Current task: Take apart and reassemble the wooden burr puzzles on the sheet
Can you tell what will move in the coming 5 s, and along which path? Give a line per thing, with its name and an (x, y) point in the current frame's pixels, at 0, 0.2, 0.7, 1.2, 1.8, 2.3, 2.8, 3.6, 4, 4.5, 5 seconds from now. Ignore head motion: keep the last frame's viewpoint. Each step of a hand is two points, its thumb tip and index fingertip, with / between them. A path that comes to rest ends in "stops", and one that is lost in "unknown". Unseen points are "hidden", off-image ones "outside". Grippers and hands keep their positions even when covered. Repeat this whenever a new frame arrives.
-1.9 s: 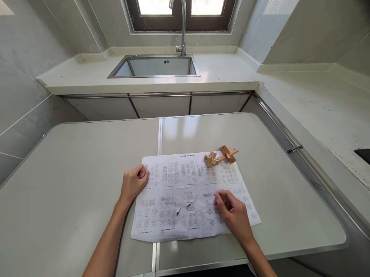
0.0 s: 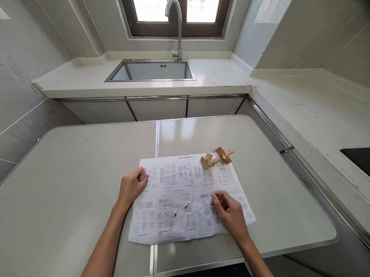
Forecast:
darker flat-slat wooden burr puzzle: (224, 155) (224, 155) (224, 155) (222, 157) (226, 155) (196, 179) (181, 185) (180, 185) stops
left hand: (145, 175)/(138, 182) (144, 175)/(138, 182) (144, 175)/(137, 182) (143, 176)/(136, 183) (143, 176)/(136, 183) (186, 206)/(180, 171) (184, 206)/(181, 174) (187, 203)/(178, 173) (184, 199)/(178, 174) (183, 199)/(177, 174) (183, 195)/(175, 172)
right hand: (213, 196)/(211, 202) (213, 196)/(212, 202) (211, 190)/(210, 197) (225, 159)/(225, 164) (228, 159)/(231, 168) (203, 187)/(214, 197) (189, 187)/(197, 198) (189, 182)/(188, 192) (187, 185)/(185, 182) (186, 187)/(182, 186) (183, 198)/(184, 173)

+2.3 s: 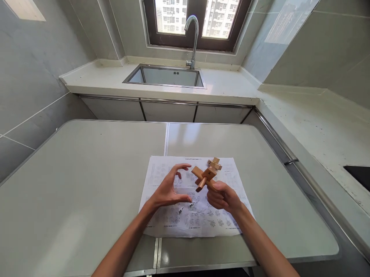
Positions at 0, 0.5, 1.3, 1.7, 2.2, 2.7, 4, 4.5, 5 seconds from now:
darker flat-slat wooden burr puzzle: (204, 178) (189, 182) (188, 182) (188, 184) (187, 184) (187, 183) (180, 176) (183, 179) (184, 180)
left hand: (195, 201)/(190, 168) (192, 201)/(190, 172) (194, 200)/(187, 170) (191, 197)/(187, 171) (190, 196)/(186, 172) (190, 192)/(185, 169) (184, 180)/(174, 160) (185, 186)/(180, 164) (188, 189)/(182, 165)
right hand: (212, 185)/(221, 196) (197, 185)/(204, 196) (197, 180)/(196, 190) (196, 183)/(193, 180) (195, 184)/(191, 183) (192, 194)/(193, 171) (189, 195)/(195, 172) (188, 198)/(186, 176) (195, 185)/(192, 177)

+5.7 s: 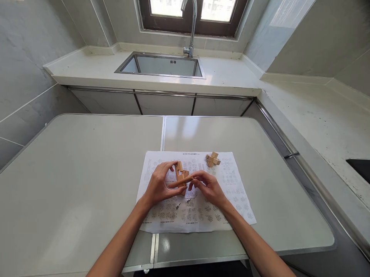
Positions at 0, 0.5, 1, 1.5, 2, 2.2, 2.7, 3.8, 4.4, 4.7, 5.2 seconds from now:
left hand: (184, 185)/(179, 163) (185, 184)/(181, 161) (183, 183)/(184, 162) (177, 176)/(184, 170) (177, 177)/(185, 171) (179, 177)/(185, 172) (177, 175)/(185, 170) (178, 177)/(169, 188) (177, 176)/(170, 186) (185, 186)/(182, 173) (188, 196)/(190, 170)
right hand: (192, 181)/(190, 179) (192, 179)/(190, 180) (192, 178)/(190, 179) (196, 174)/(193, 176) (191, 181)/(191, 178) (192, 181)/(192, 177) (193, 182)/(194, 178) (195, 179)/(190, 169) (193, 178)/(191, 170) (193, 177)/(191, 170) (191, 179)/(185, 172)

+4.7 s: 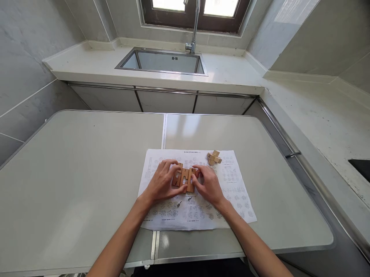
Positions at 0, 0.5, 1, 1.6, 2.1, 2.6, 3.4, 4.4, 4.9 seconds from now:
darker flat-slat wooden burr puzzle: (184, 179) (183, 181) (176, 173) (158, 159) (157, 159) (152, 159) stops
lighter small wooden burr puzzle: (214, 158) (214, 158) (214, 158) (214, 158) (214, 158) (213, 158) (205, 162) (187, 178) (187, 181)
left hand: (185, 184)/(183, 171) (189, 194)/(191, 168) (183, 180)/(182, 161) (167, 162)/(161, 149) (167, 161)/(162, 149) (175, 170)/(175, 168) (181, 174)/(181, 171) (188, 192)/(190, 171) (188, 198)/(192, 177)
right hand: (193, 175)/(192, 168) (191, 177)/(186, 170) (192, 177)/(187, 170) (191, 178)/(187, 171) (197, 169)/(194, 171) (221, 156)/(216, 161) (205, 167)/(208, 178) (195, 182)/(195, 196) (195, 186)/(196, 199)

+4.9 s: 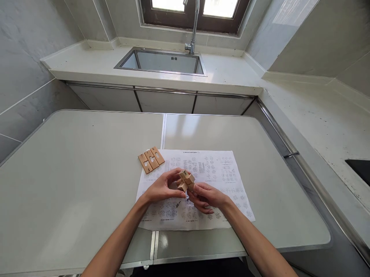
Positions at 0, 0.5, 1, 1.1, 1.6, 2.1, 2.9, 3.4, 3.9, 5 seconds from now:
lighter small wooden burr puzzle: (186, 181) (185, 180) (183, 180) (183, 179) (183, 178) (187, 171) (186, 172) (181, 170) (182, 172) (180, 177)
left hand: (187, 198)/(191, 177) (189, 198)/(189, 177) (189, 198)/(190, 177) (189, 195)/(188, 176) (190, 193)/(189, 174) (184, 182)/(184, 166) (184, 175)/(183, 173) (175, 168)/(171, 168) (175, 172)/(172, 175) (185, 184)/(185, 167)
right hand: (194, 186)/(195, 199) (191, 183)/(194, 196) (190, 184)/(193, 192) (189, 182)/(191, 185) (189, 179)/(189, 177) (195, 172)/(194, 171) (189, 179)/(186, 177) (189, 180)/(191, 181) (193, 178)/(197, 181) (186, 181)/(186, 179)

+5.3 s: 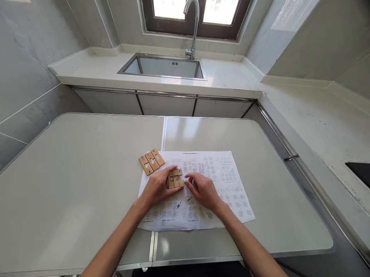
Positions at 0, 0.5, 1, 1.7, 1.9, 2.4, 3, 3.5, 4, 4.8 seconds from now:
lighter small wooden burr puzzle: (176, 179) (144, 188) stops
left hand: (181, 186)/(178, 168) (153, 191)/(142, 177) (155, 192)/(141, 178) (134, 170)/(131, 175) (135, 174)/(133, 178) (135, 172)/(133, 177) (135, 170)/(133, 175) (136, 170)/(133, 175) (135, 172)/(133, 176) (149, 171)/(143, 164)
right hand: (187, 181)/(185, 179) (194, 187)/(192, 188) (213, 200)/(211, 204) (219, 205)/(215, 207) (219, 204)/(216, 206) (219, 205)/(217, 212) (220, 205)/(223, 221) stops

